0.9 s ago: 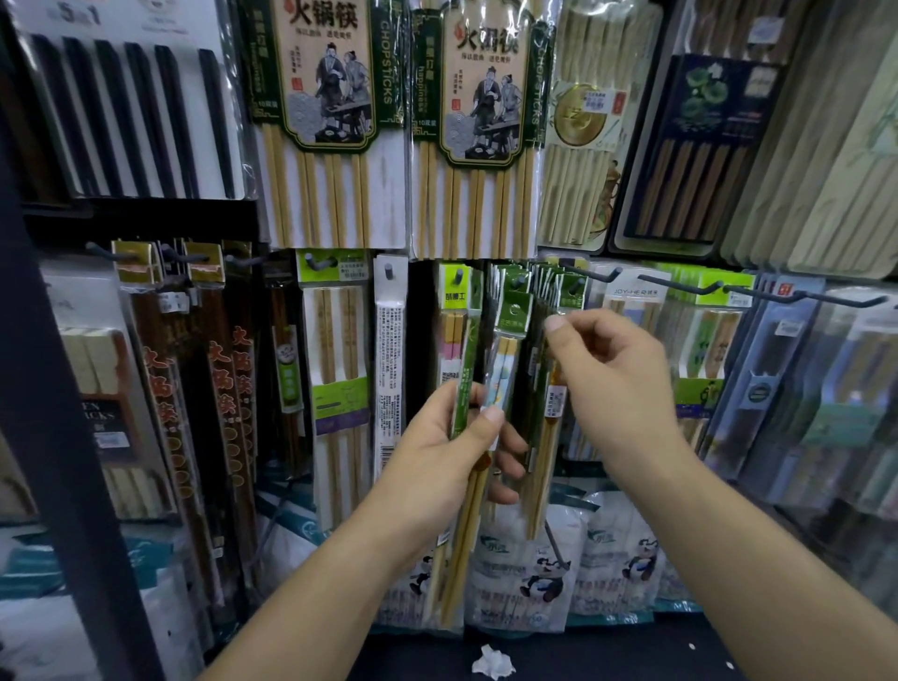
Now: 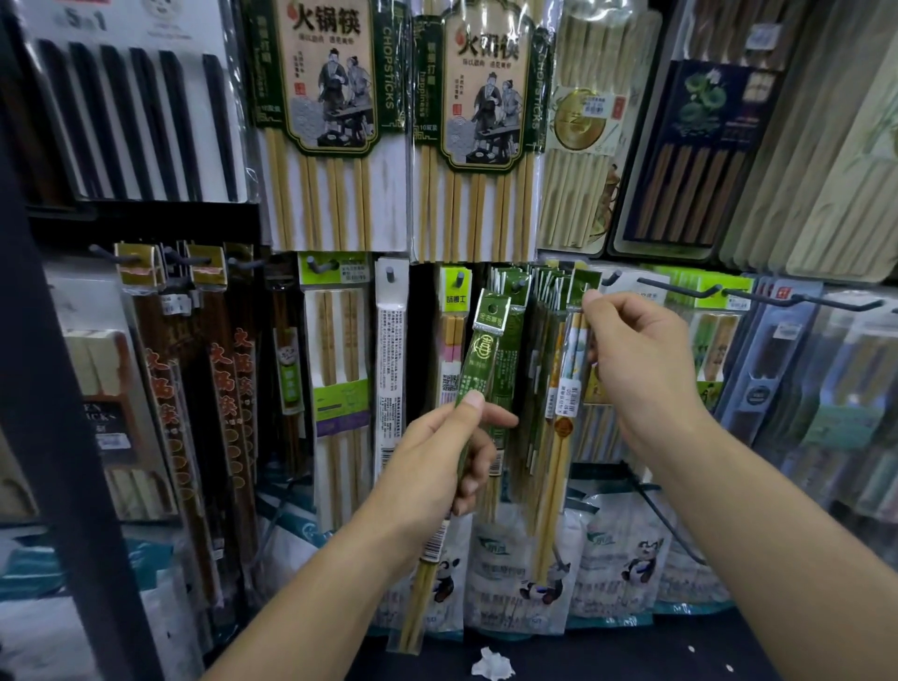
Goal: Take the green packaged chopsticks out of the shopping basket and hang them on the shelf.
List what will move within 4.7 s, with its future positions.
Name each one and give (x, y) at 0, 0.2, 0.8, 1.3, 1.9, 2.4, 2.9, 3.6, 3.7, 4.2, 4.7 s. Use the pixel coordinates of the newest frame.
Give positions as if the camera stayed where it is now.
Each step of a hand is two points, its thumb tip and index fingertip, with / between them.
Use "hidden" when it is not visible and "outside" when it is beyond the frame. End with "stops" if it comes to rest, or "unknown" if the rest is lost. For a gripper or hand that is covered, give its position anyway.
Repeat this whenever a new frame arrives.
green-topped chopstick pack with blue band: (561, 421) (561, 421) (592, 413) stops
green chopstick pack with barcode: (452, 470) (449, 470) (492, 474) (519, 450) (500, 444) (502, 408) (505, 391) stops
left hand: (478, 392)/(517, 425) (475, 398)/(491, 434) (516, 413)/(520, 436) (539, 377)/(533, 401) (512, 374)/(514, 375) (511, 384)/(495, 398) (597, 379)/(536, 353) (561, 341)/(526, 328) (561, 353)/(524, 345) (499, 379)/(492, 370) (508, 383)/(497, 357)
right hand: (588, 288)/(574, 325) (588, 289)/(579, 332) (592, 305)/(587, 323) (545, 289)/(538, 324) (541, 283)/(541, 337) (539, 306)/(530, 335) (587, 345)/(572, 319) (572, 347)/(540, 324) (575, 352)/(548, 330) (555, 409)/(540, 366) (530, 390)/(519, 358)

